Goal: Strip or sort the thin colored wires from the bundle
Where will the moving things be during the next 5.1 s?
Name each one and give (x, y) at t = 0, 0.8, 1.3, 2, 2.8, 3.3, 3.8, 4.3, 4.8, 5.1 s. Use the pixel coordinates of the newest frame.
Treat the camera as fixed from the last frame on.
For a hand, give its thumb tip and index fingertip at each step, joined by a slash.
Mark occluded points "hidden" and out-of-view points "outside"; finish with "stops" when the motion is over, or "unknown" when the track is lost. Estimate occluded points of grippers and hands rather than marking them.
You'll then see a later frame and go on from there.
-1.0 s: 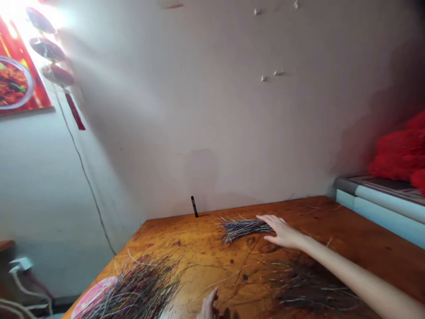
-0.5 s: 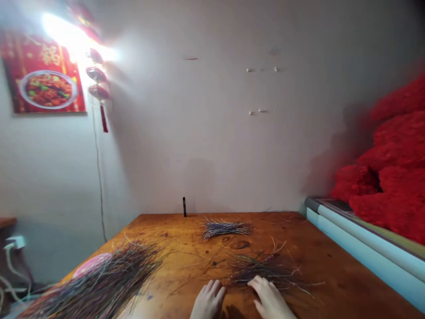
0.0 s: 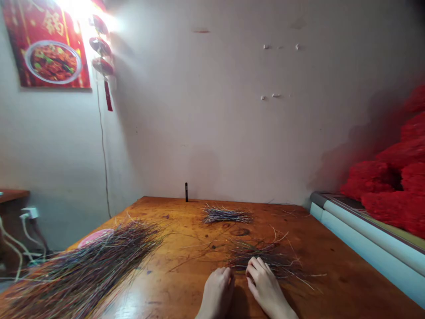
thin colored wire: hidden (242, 274) (236, 268) (240, 275) (240, 272) (242, 271) (241, 273) stops
left hand: (227, 276)/(231, 281) (239, 271)/(242, 277) (231, 266)/(232, 282) (241, 279)/(246, 286) (240, 272)/(241, 283) (239, 274)/(241, 275) (241, 276)/(245, 275) (244, 279)/(249, 287) (241, 274)/(241, 290) (241, 272)/(239, 287)
right hand: (253, 276)/(247, 278) (249, 278)/(245, 281) (249, 278)/(241, 271) (245, 281)/(237, 271) (244, 276)/(239, 281) (249, 273)/(245, 277) (245, 276)/(240, 268) (244, 275)/(240, 277) (246, 278)/(242, 284) (246, 281)/(239, 283)

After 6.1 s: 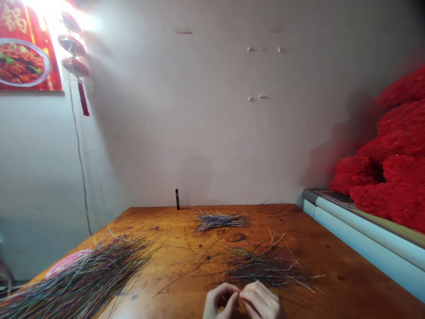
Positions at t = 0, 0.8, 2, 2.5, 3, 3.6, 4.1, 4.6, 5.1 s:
thin colored wire: (240, 292) (242, 298) hidden (230, 291) (235, 309) (235, 316) (237, 306) (240, 308) (237, 302)
left hand: (241, 293)/(241, 301) (248, 299)/(247, 304) (152, 269)/(155, 264) (224, 293)/outside (236, 308)/outside (234, 316)/outside (238, 313)/outside (239, 309)/outside (236, 302)/(240, 314)
right hand: (247, 297)/(240, 303) (249, 305)/(242, 305) (249, 300)/(240, 278) (244, 297)/(239, 291) (238, 309)/(238, 315) (243, 316)/(233, 307) (243, 304)/(236, 306) (246, 304)/(237, 300) (246, 303)/(233, 289)

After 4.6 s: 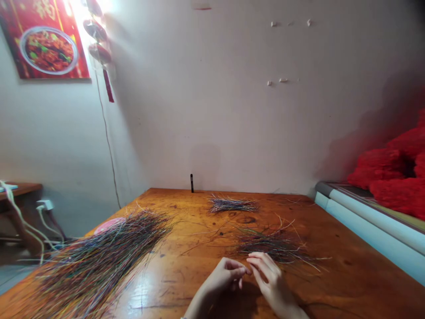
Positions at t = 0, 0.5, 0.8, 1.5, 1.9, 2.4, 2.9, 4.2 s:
left hand: (249, 269)/(252, 278) (246, 264)/(249, 274) (249, 272)/(251, 282) (250, 269)/(249, 279) (250, 266)/(247, 274) (249, 264)/(247, 272) (249, 267)/(246, 275) (238, 265)/(239, 269)
right hand: (254, 267)/(247, 264) (254, 267)/(243, 255) (254, 268)/(246, 260) (253, 271)/(249, 275) (252, 270)/(249, 276) (249, 265)/(250, 272) (248, 265)/(248, 272) (254, 265)/(253, 273)

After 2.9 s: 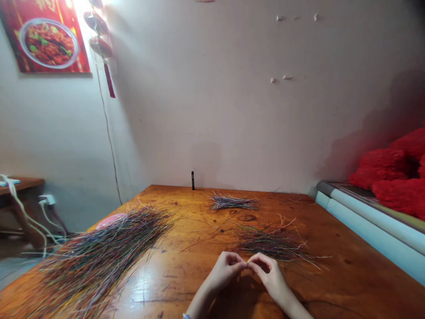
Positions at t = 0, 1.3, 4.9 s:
left hand: (250, 264)/(247, 272) (239, 262)/(239, 266) unknown

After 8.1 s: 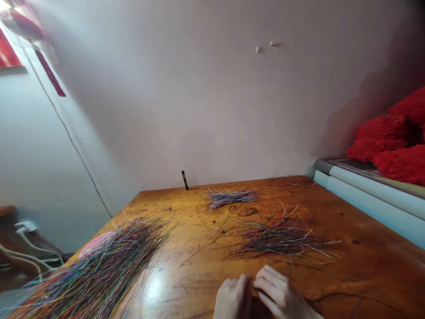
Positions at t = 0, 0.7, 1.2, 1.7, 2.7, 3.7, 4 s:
left hand: (244, 285)/(250, 287) (247, 284)/(250, 291) (252, 285)/(252, 286) (248, 282)/(250, 283) (247, 281)/(250, 280) (250, 286)/(256, 286) (252, 288)/(257, 287)
right hand: (261, 289)/(255, 295) (261, 285)/(258, 291) (265, 279)/(258, 285) (266, 283)/(256, 285) (266, 281)/(260, 280) stops

